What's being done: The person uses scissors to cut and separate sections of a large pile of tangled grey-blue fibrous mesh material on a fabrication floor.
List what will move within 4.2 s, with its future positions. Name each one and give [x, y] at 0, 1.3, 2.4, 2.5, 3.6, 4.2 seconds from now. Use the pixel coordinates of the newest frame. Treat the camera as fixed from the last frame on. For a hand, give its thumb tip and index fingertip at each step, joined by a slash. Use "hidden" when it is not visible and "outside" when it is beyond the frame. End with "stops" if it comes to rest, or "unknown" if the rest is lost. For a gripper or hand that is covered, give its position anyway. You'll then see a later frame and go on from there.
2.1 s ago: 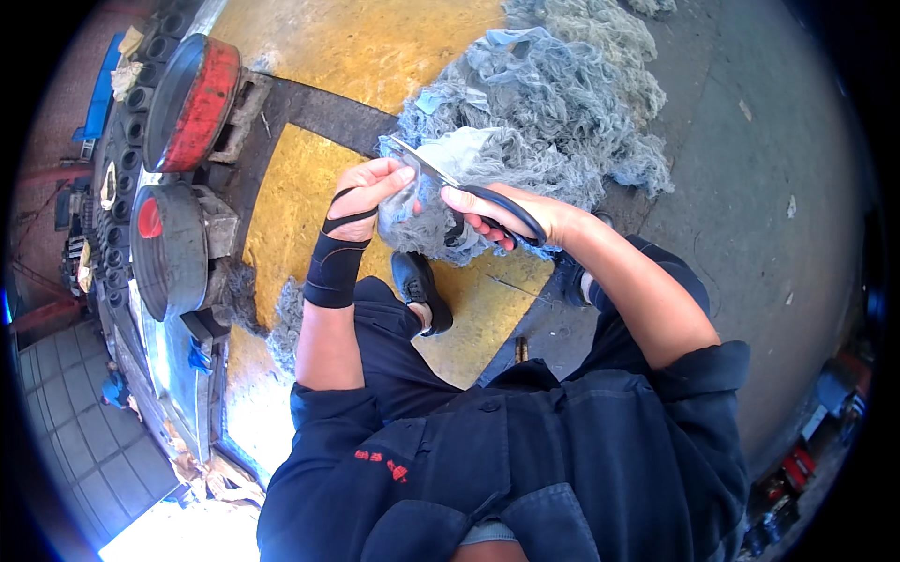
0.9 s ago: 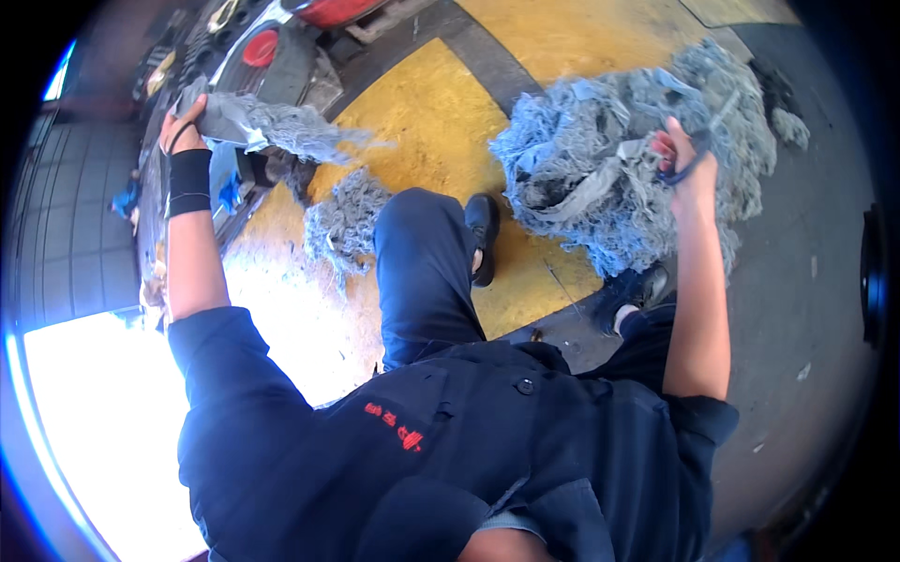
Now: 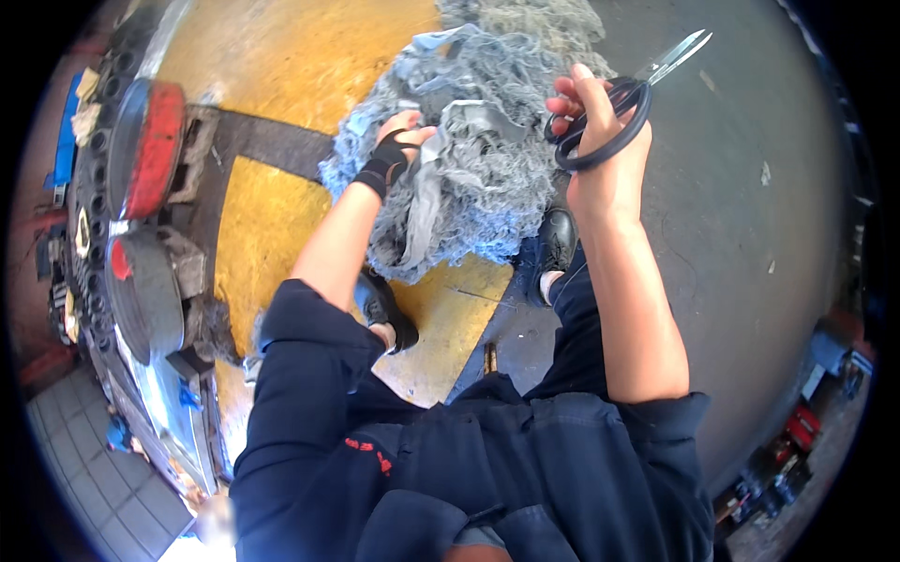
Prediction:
black-handled scissors: [630, 93] [456, 95] [339, 276] [331, 280] outside [493, 75]
frayed grey fabric strip: [436, 162] [405, 153] [197, 414] [189, 422] [400, 153] [404, 233]
left hand: [435, 131]/[416, 117] [322, 140]/[339, 136] [89, 491]/[42, 405] unknown
right hand: [586, 68]/[577, 84] [468, 125]/[494, 94] [331, 316]/[329, 285] [327, 307]/[326, 277] [531, 29]/[540, 11] [443, 106]/[463, 106]

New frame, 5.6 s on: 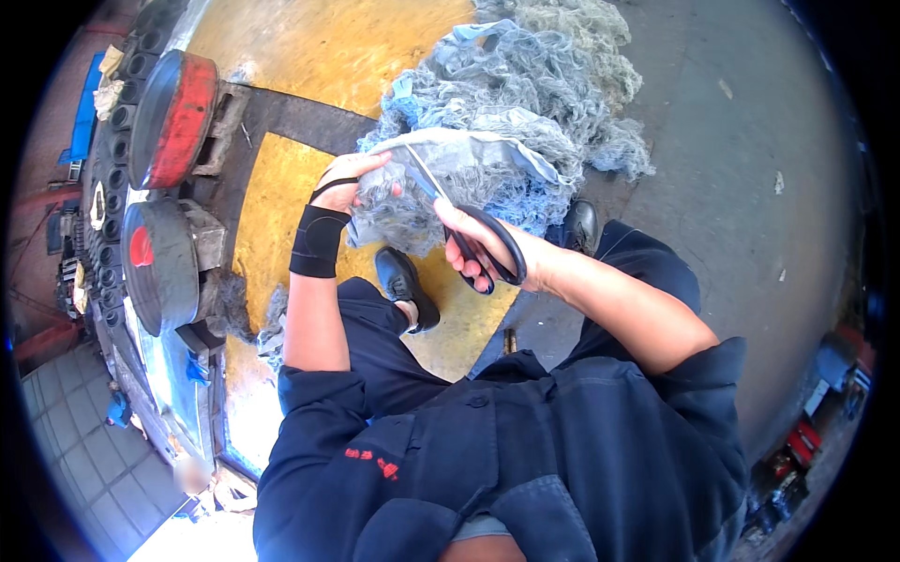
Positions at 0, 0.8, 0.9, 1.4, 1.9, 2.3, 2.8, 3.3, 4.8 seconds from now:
black-handled scissors: [457, 218] [438, 217] [436, 217] [438, 203] [442, 205] [444, 210] [445, 210] [445, 193] [428, 187]
frayed grey fabric strip: [415, 183] [412, 179] [409, 177] [408, 169] [404, 176] [402, 177] [402, 179] [403, 178] [98, 167]
right hand: [440, 202]/[461, 259] [418, 201]/[440, 252] [417, 204]/[437, 252] [422, 187]/[438, 236] [426, 192]/[450, 241] [429, 197]/[449, 248] [426, 198]/[457, 246] [423, 179]/[454, 226] [403, 207]/[424, 184]

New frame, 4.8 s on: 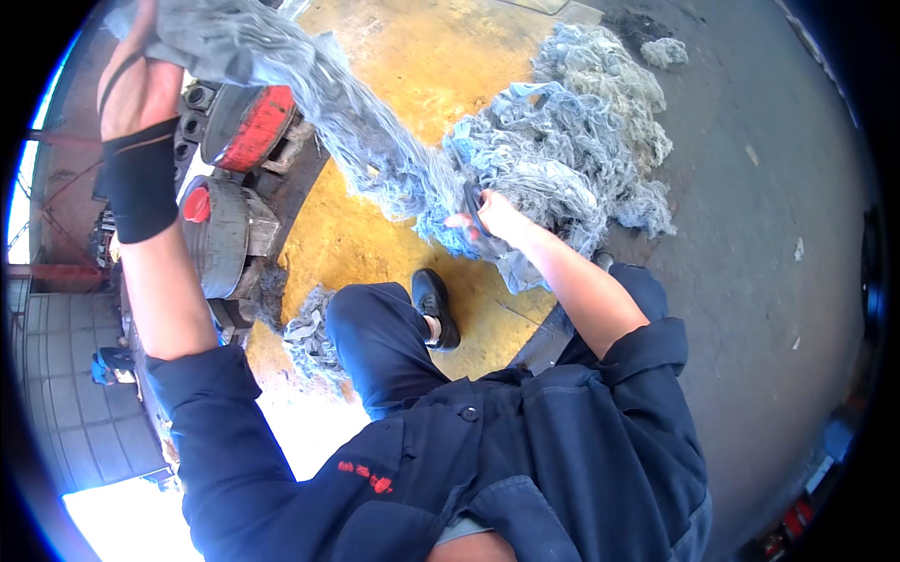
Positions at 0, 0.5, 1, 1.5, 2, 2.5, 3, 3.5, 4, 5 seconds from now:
black-handled scissors: [474, 211] [488, 179] [598, 155] [552, 126] [490, 138] [559, 114] [496, 110] [526, 87] [531, 82] [509, 124]
frayed grey fabric strip: [316, 91] [246, 182] [227, 313] [320, 328] hidden hidden hidden hidden hidden hidden
frayed grey fabric strip: hidden hidden [566, 236] [552, 211] [532, 218] [491, 210] [415, 173] [410, 165] [464, 184] [473, 191]
left hand: [146, 11]/outside [95, 185]/[103, 181] [141, 303]/[148, 299] [242, 278]/[244, 280] [567, 270]/[567, 263] [454, 200]/[461, 193] [347, 124]/[362, 117] [345, 147]/[353, 139] [418, 188]/[418, 181] [453, 193]/[462, 194]
right hand: [451, 222]/[471, 210] [499, 196]/[505, 205] [577, 145]/[585, 151] [532, 140]/[555, 143] [493, 157]/[504, 154] [559, 140]/[577, 135] [494, 139]/[504, 118] [513, 110]/[523, 101] [534, 108]/[547, 87] [522, 142]/[533, 127]

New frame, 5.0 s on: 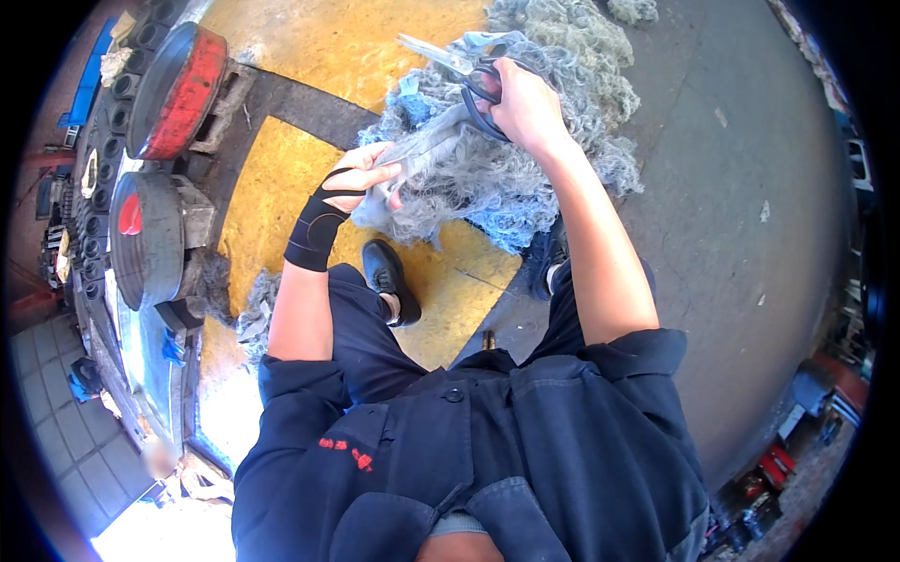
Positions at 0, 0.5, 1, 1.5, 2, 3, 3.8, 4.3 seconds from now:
black-handled scissors: [468, 79] [457, 67] [474, 58] [457, 175] [448, 205] [443, 201] [439, 195] [472, 124]
frayed grey fabric strip: [426, 162] [426, 161] [426, 151] [401, 181] [412, 175] [410, 183] [405, 190] [418, 192]
left hand: [403, 167]/[412, 165] [405, 159]/[410, 146] [385, 149]/[397, 160] [378, 160]/[390, 144] [389, 179]/[393, 142] [393, 177]/[393, 150] [396, 170]/[401, 171] [394, 166]/[407, 163]
right hand: [484, 100]/[497, 82] [466, 101]/[480, 80] [468, 90]/[488, 71] [443, 170]/[470, 217] [423, 200]/[448, 246] [422, 189]/[459, 234] [419, 188]/[458, 228] [448, 150]/[479, 148]

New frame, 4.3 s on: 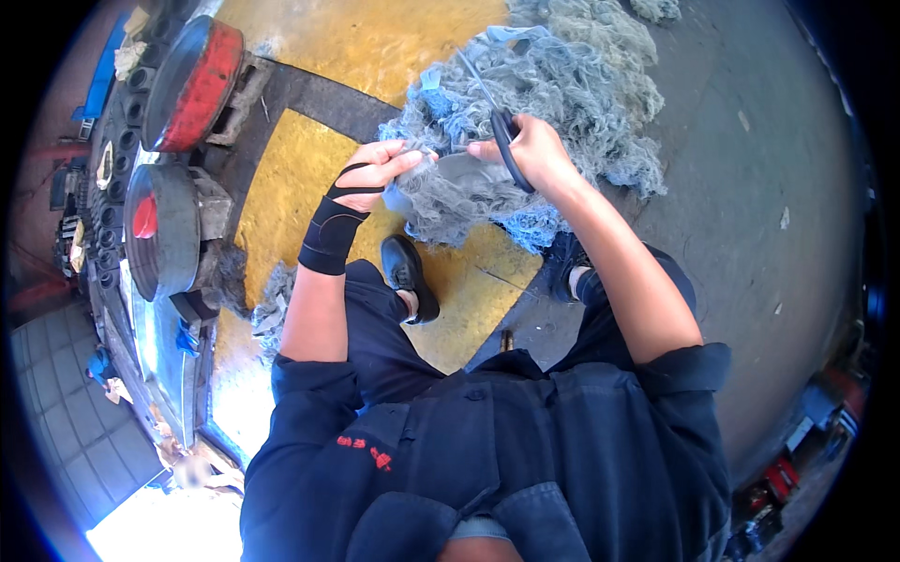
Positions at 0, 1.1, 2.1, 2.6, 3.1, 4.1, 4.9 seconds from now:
black-handled scissors: [499, 121] [616, 92] [549, 83] [482, 102] [444, 150] [425, 231] [511, 90]
frayed grey fabric strip: [443, 190] [152, 287] hidden hidden hidden hidden hidden
frayed grey-blue fabric sheet: hidden [569, 125] [499, 88] [460, 155] [383, 214] [438, 208] [458, 153]
left hand: [419, 162]/[432, 159] [64, 306]/[65, 301] [299, 173]/[272, 140] [482, 158]/[483, 124] [373, 203]/[369, 189] [383, 182]/[398, 175] [262, 214]/[311, 219]
right hand: [475, 148]/[507, 145] [603, 90]/[604, 92] [535, 102]/[531, 85] [484, 133]/[488, 117] [432, 199]/[463, 175] [464, 248]/[462, 227] [523, 114]/[527, 100]

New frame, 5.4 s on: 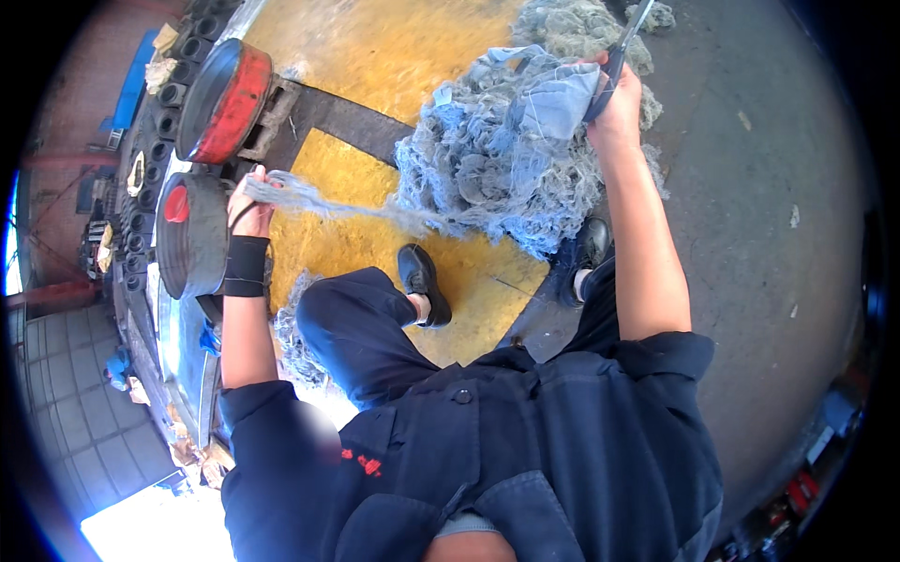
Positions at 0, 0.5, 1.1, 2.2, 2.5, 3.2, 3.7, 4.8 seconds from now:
black-handled scissors: [613, 63] [513, 68] [509, 105] [524, 104] [492, 58] [483, 81] [606, 18] [582, 36]
frayed grey-blue fabric sheet: [555, 112] [498, 145] [418, 200] [203, 119] [284, 112] [358, 122] [450, 102] [483, 137]
left hand: [258, 169]/[264, 177] [398, 144]/[381, 104] [374, 181]/[375, 183] unknown
right hand: [586, 61]/[591, 56] [499, 87]/[511, 83] [497, 120]/[516, 120] [522, 126]/[537, 125] [449, 82]/[466, 67] [484, 105]/[495, 91] [584, 23]/[604, 22] [580, 28]/[594, 19]

